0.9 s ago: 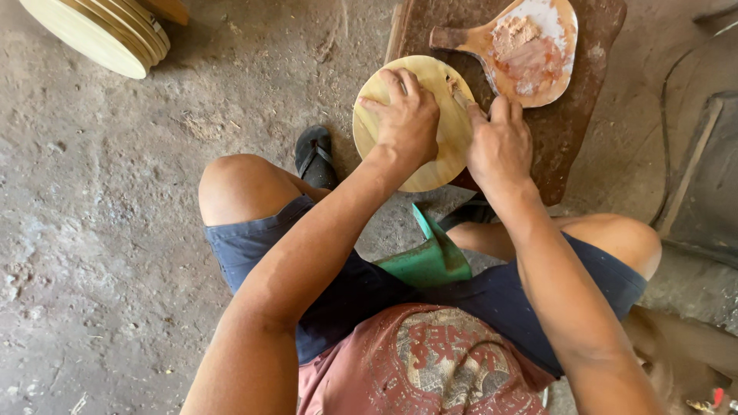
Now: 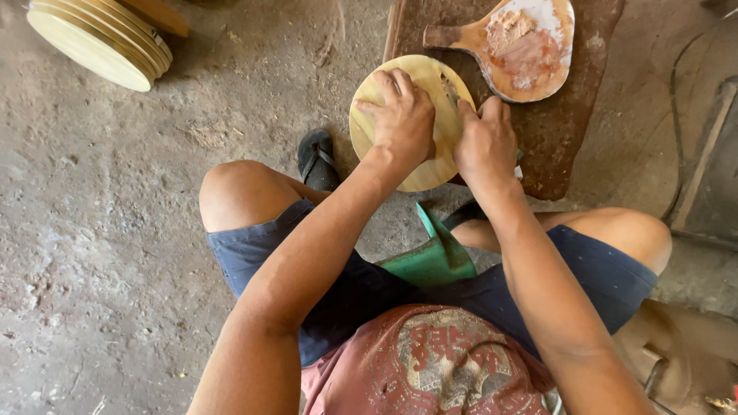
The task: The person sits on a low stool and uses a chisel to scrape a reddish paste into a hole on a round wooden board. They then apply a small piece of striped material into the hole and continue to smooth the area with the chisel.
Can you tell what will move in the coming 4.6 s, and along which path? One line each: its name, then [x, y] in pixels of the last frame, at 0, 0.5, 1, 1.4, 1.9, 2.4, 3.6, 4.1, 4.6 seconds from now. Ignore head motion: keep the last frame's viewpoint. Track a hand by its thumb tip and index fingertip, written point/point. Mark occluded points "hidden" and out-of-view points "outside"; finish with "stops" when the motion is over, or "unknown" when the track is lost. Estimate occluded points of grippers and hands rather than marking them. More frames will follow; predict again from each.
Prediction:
round wooden board: [413, 123] [411, 122] [404, 141] [404, 141] [404, 141] [401, 137] [412, 113] stops
flat metal chisel: [470, 115] [489, 94] [549, 84] [535, 71] [522, 88] [499, 111] [468, 187] [469, 170] [466, 170]
left hand: [424, 146]/[406, 91] [420, 140]/[406, 96] [440, 93]/[420, 58] [427, 52]/[432, 43] [423, 65]/[408, 38] [378, 180]/[375, 172] [419, 128]/[392, 43] [413, 126]/[394, 51] [416, 125]/[396, 55]
right hand: [471, 127]/[462, 99] [498, 105]/[481, 94] [548, 85]/[540, 71] [539, 74]/[537, 55] [521, 87]/[517, 75] [504, 110]/[503, 106] [465, 190]/[453, 179] [468, 180]/[446, 168] [460, 183]/[440, 166]

